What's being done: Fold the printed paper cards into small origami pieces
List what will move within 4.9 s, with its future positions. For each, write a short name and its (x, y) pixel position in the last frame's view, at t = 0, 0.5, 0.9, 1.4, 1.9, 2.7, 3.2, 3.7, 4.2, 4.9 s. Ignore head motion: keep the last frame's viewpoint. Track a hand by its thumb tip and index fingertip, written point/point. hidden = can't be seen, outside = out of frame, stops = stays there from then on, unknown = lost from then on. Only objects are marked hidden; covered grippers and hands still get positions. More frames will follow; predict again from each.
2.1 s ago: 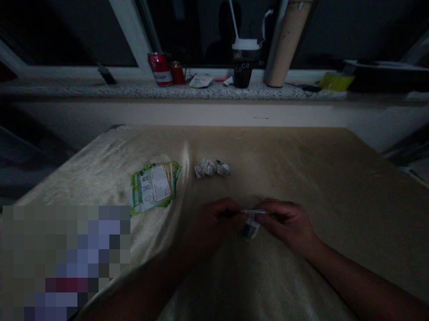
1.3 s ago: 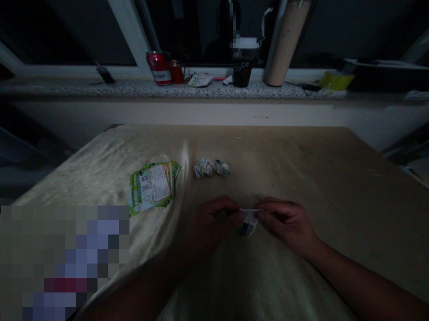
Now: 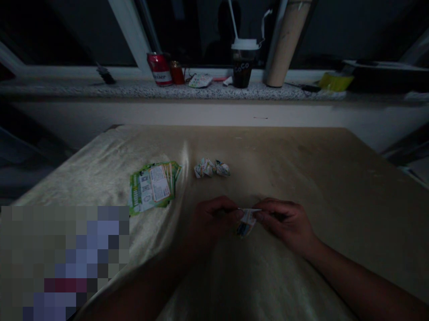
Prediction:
folded printed paper card: (247, 222) (253, 220) (253, 219) (257, 212) (252, 211) stops
left hand: (242, 213)/(238, 218) (249, 222)/(247, 225) (251, 221)/(247, 225) (245, 217)/(242, 219) (239, 207)/(237, 210) stops
right hand: (254, 215)/(252, 218) (260, 212)/(257, 214) (258, 211)/(256, 214) (266, 204)/(265, 207) (261, 206)/(262, 211) (263, 206)/(263, 211) stops

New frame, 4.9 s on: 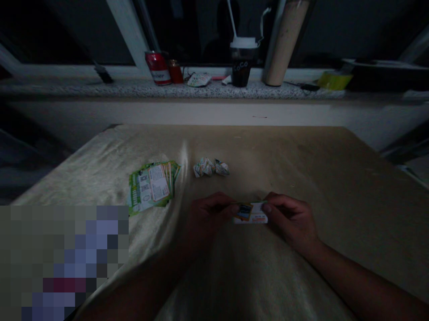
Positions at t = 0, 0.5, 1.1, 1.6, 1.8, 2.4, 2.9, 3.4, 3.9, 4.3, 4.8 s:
folded printed paper card: (251, 213) (251, 213) (250, 214) (251, 215) (251, 215) (250, 215) (251, 215) (250, 216) (249, 216) (250, 217) (251, 231)
left hand: (238, 208)/(236, 209) (238, 209)/(237, 210) (237, 209)/(237, 209) (237, 209)/(237, 211) (238, 209)/(236, 209) (237, 209)/(238, 211) (237, 209)/(236, 211) (237, 209)/(235, 211) (238, 210)/(235, 211) (238, 213)/(237, 214) (252, 228)/(248, 233)
right hand: (263, 207)/(263, 212) (263, 208)/(265, 210) (264, 208)/(264, 209) (265, 209)/(265, 209) (265, 209)/(266, 210) (265, 209)/(265, 211) (265, 208)/(265, 210) (264, 209)/(265, 212) (263, 211)/(264, 212) (263, 210)/(263, 213) (255, 222)/(257, 226)

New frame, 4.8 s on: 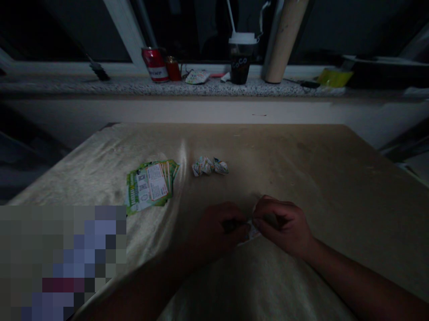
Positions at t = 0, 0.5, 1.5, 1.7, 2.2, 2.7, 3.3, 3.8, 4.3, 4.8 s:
folded printed paper card: (251, 230) (250, 225) (248, 229) (246, 228) (244, 217) (244, 214) (242, 215) (240, 224) stops
left hand: (251, 228)/(247, 232) (250, 223)/(247, 227) (249, 222)/(249, 227) (248, 220)/(248, 225) (239, 210)/(240, 215) (238, 208)/(240, 215) (237, 204)/(237, 211) (233, 209)/(232, 216) stops
right hand: (254, 221)/(257, 225) (256, 219)/(256, 222) (254, 222)/(253, 227) (253, 222)/(254, 226) (254, 218)/(257, 221) (256, 213)/(255, 214) (254, 213)/(253, 216) (249, 211)/(252, 217) (247, 211)/(245, 213) (245, 217)/(243, 216)

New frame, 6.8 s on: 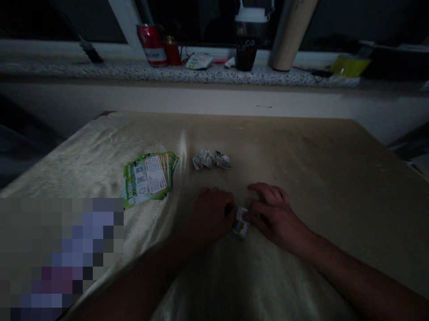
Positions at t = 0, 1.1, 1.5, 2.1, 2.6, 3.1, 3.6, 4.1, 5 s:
folded printed paper card: (241, 223) (239, 224) (239, 223) (239, 221) (238, 219) (239, 218) (238, 221) (246, 205) (256, 216)
left hand: (233, 209)/(231, 214) (234, 208)/(230, 213) (235, 209)/(231, 213) (235, 208)/(231, 211) (233, 206)/(229, 209) (234, 206)/(230, 209) (233, 206)/(230, 211) (235, 195)/(229, 200) (252, 219)/(253, 222)
right hand: (247, 215)/(252, 218) (246, 222)/(251, 223) (246, 223)/(252, 224) (246, 223)/(253, 222) (245, 223)/(247, 217) (245, 226)/(246, 224) (243, 253)/(243, 221) (256, 210)/(252, 211) (261, 218)/(257, 219)

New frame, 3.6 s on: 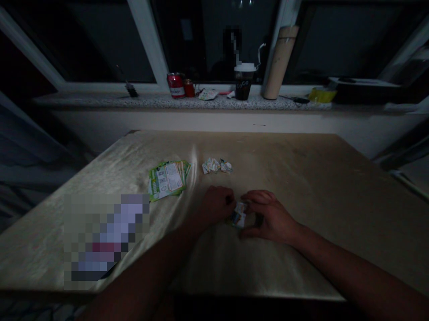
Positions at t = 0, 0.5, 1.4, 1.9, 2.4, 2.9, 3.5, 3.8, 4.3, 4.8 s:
folded printed paper card: (239, 215) (244, 198) (250, 202) (250, 203) (253, 200) (252, 201) (250, 203) (249, 203) (249, 202) (245, 195)
left hand: (234, 204)/(232, 207) (235, 191)/(230, 196) (248, 204)/(248, 207) (249, 207)/(251, 209) (242, 200)/(238, 204) (247, 202)/(247, 205) (249, 203)/(248, 205) (248, 204)/(248, 206) (249, 204)/(249, 206) (236, 189)/(235, 193)
right hand: (243, 240)/(242, 215) (251, 201)/(249, 203) (254, 204)/(251, 203) (255, 206)/(251, 206) (265, 193)/(263, 195) (258, 201)/(255, 201) (254, 204)/(250, 205) (254, 206)/(251, 205) (252, 206)/(250, 207) (258, 198)/(255, 201)

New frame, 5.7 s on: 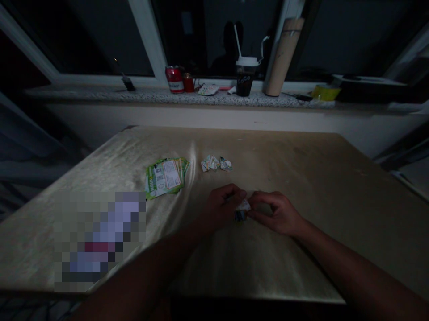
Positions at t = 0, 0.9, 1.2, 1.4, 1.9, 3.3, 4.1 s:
folded printed paper card: (242, 210) (242, 210) (242, 210) (246, 213) (244, 203) (257, 218) (259, 209)
left hand: (246, 192)/(241, 203) (244, 189)/(240, 201) (241, 189)/(239, 200) (247, 198)/(245, 207) (239, 192)/(238, 202) (251, 205)/(243, 216) (248, 211)/(250, 201)
right hand: (248, 214)/(247, 211) (249, 221)/(253, 224) (252, 216)/(254, 217) (250, 207)/(256, 219) (256, 196)/(258, 208) (253, 203)/(251, 206) (258, 195)/(256, 195)

